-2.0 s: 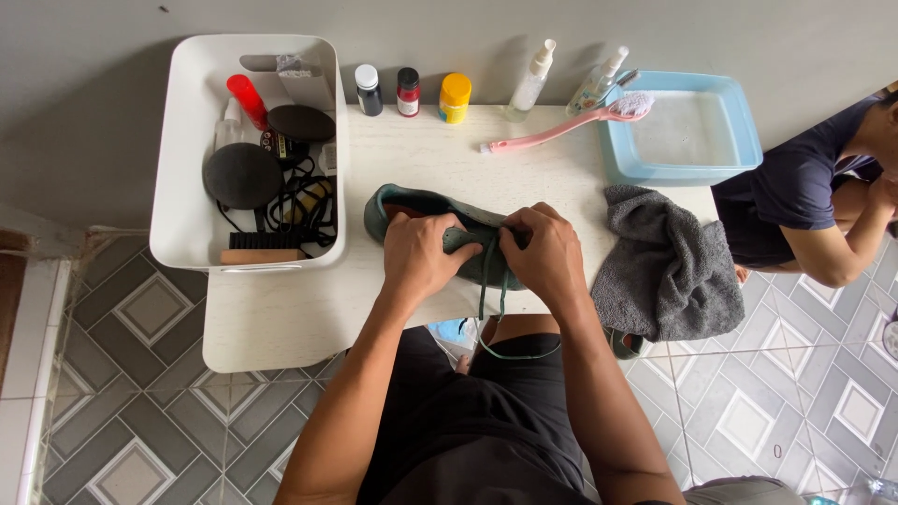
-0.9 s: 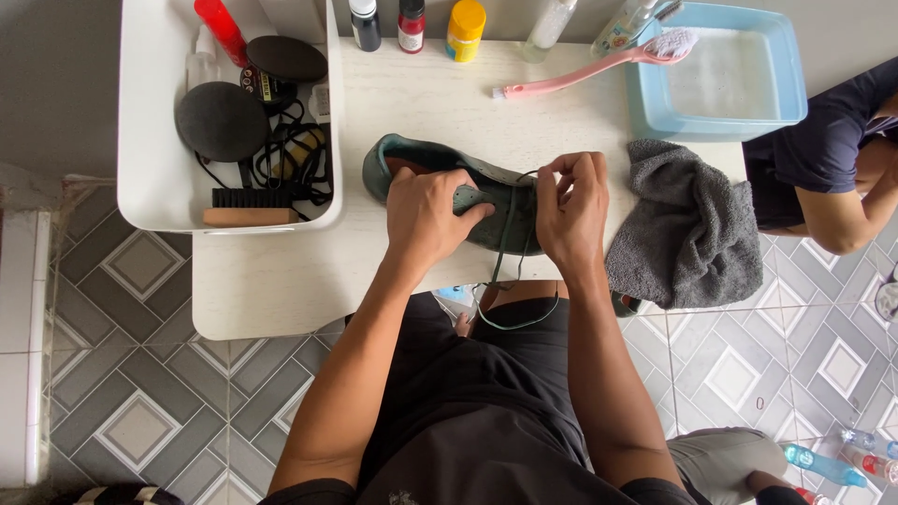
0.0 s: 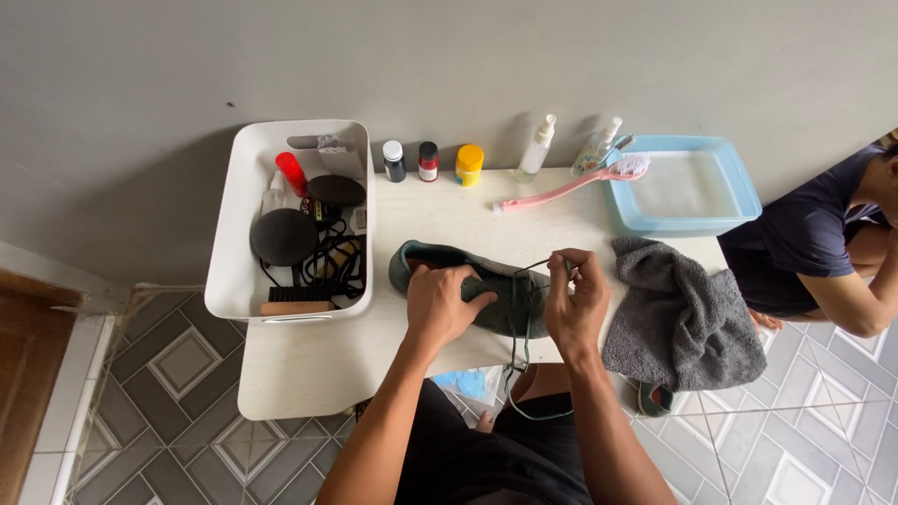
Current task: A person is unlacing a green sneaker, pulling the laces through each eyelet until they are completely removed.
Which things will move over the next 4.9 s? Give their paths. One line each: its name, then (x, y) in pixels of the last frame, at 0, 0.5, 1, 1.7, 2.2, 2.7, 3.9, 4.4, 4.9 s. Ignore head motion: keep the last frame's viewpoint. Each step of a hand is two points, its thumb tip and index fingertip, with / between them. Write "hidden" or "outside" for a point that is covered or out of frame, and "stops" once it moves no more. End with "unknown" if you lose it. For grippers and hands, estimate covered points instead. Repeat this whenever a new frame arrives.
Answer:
right hand: (554, 256)/(546, 257) (540, 269)/(526, 233) (533, 267)/(522, 269) (524, 278)/(509, 268) (598, 238)/(582, 232) (521, 280)/(511, 266) (538, 259)/(523, 248) (576, 267)/(576, 234) (539, 290)/(537, 287)

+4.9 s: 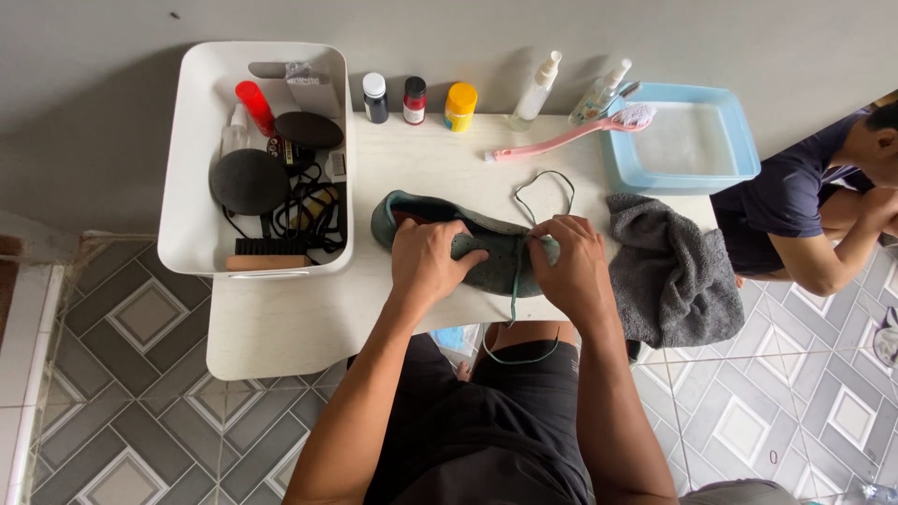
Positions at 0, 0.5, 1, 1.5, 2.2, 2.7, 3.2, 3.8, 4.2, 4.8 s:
green shoelace: (519, 255) (522, 253) (513, 258) (515, 269) (546, 254) (628, 252) (654, 267) (525, 246) (525, 258) (515, 258)
right hand: (532, 245)/(529, 241) (551, 252)/(540, 248) (522, 246)/(530, 247) (526, 245)/(526, 250) (644, 235)/(642, 238) outside/(879, 326) outside/(878, 304) (524, 277)/(527, 262) (513, 311)/(532, 326) (529, 260)/(519, 258)

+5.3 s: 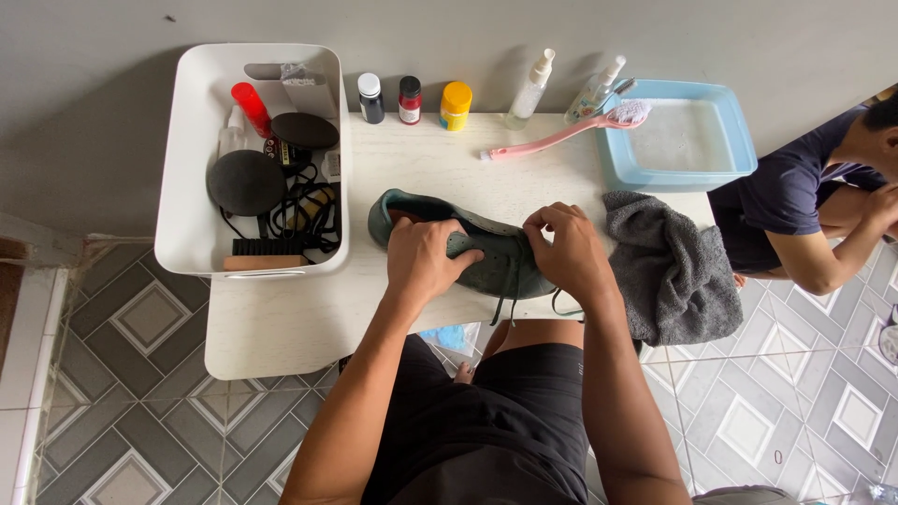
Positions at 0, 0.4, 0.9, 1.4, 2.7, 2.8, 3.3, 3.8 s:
green shoelace: (521, 257) (521, 252) (573, 247) (524, 240) (539, 242) (550, 237) (569, 281) (575, 288)
right hand: (531, 231)/(530, 233) (539, 216)/(542, 220) (675, 189)/(664, 184) (522, 231)/(521, 223) (530, 273)/(532, 272) (530, 281)/(533, 288) (614, 418)/(616, 421) (523, 401)/(521, 411)

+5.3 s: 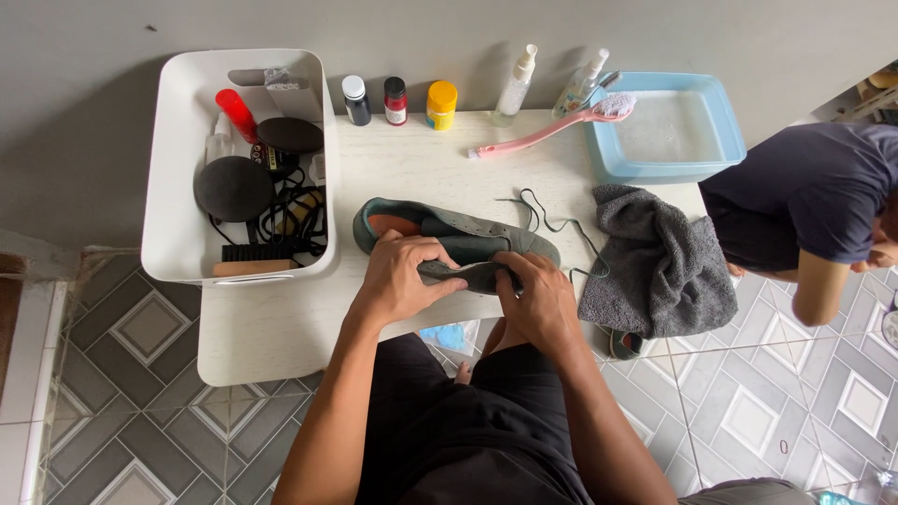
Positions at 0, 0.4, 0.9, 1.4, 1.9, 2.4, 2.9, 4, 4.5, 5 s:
green shoelace: (565, 238) (568, 237) (570, 239) (568, 285) (573, 295) (524, 257) stops
left hand: (460, 286)/(453, 273) (460, 291)/(457, 282) (462, 289)/(460, 273) (477, 284)/(467, 228) (488, 347)/(500, 324) (420, 282)/(421, 269) stops
right hand: (500, 275)/(494, 260) (500, 278)/(508, 274) (512, 274)/(517, 281) (548, 301)/(546, 306) (627, 248)/(624, 248) (608, 215)/(609, 216) stops

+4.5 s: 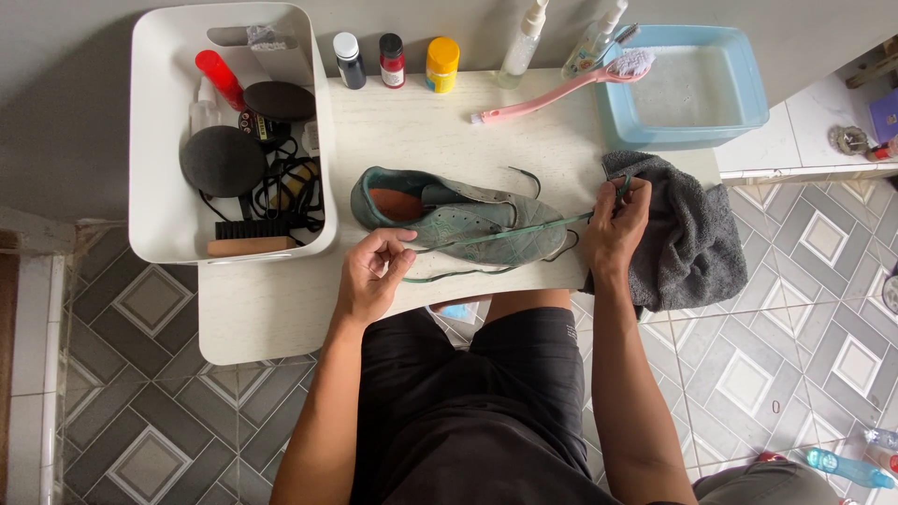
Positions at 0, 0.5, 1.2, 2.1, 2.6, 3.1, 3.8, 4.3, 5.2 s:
green shoelace: (526, 230) (526, 228) (533, 231) (582, 275) (556, 282) (421, 294) (476, 305) (455, 296) (470, 275)
left hand: (414, 252)/(415, 238) (415, 252)/(414, 238) (415, 270)/(420, 258) (488, 239)/(493, 194) (533, 312)/(534, 310) (363, 239)/(383, 269) (486, 311)/(493, 291) (446, 278)/(466, 269) (472, 286)/(463, 251)
right hand: (615, 183)/(616, 186) (614, 183)/(616, 187) (601, 200)/(608, 194) (593, 280)/(566, 267) (573, 255)/(543, 243) (458, 320)/(455, 280) (469, 333)/(459, 325) (471, 339)/(492, 288) (502, 309)/(456, 282)

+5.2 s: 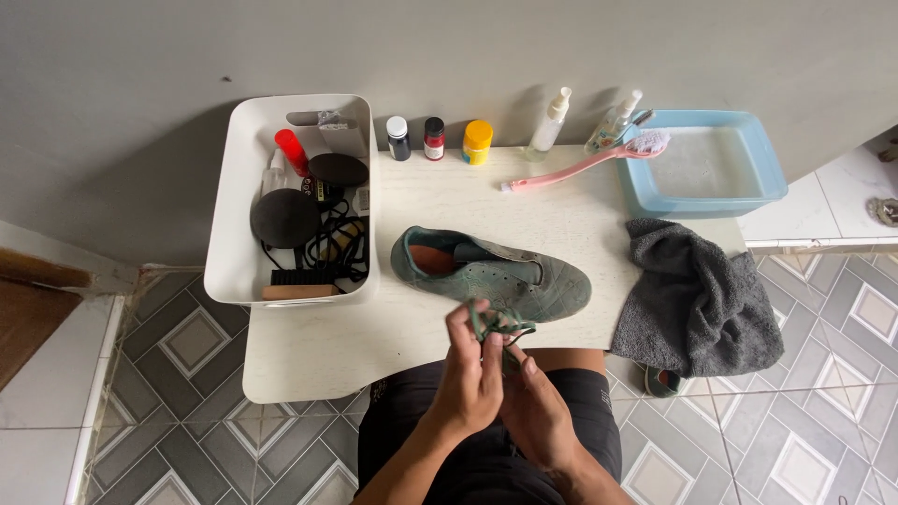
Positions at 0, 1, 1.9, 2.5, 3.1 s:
green shoelace: (497, 328) (502, 370) (463, 372) (482, 351) (491, 327)
left hand: (499, 338)/(491, 306) (493, 350)/(540, 337) (437, 332)/(451, 352) (475, 347)/(495, 315) (453, 350)/(478, 316)
right hand: (526, 362)/(484, 334) (514, 358)/(500, 391) (491, 412)/(488, 334) (478, 385)/(472, 340) (502, 334)/(491, 313)

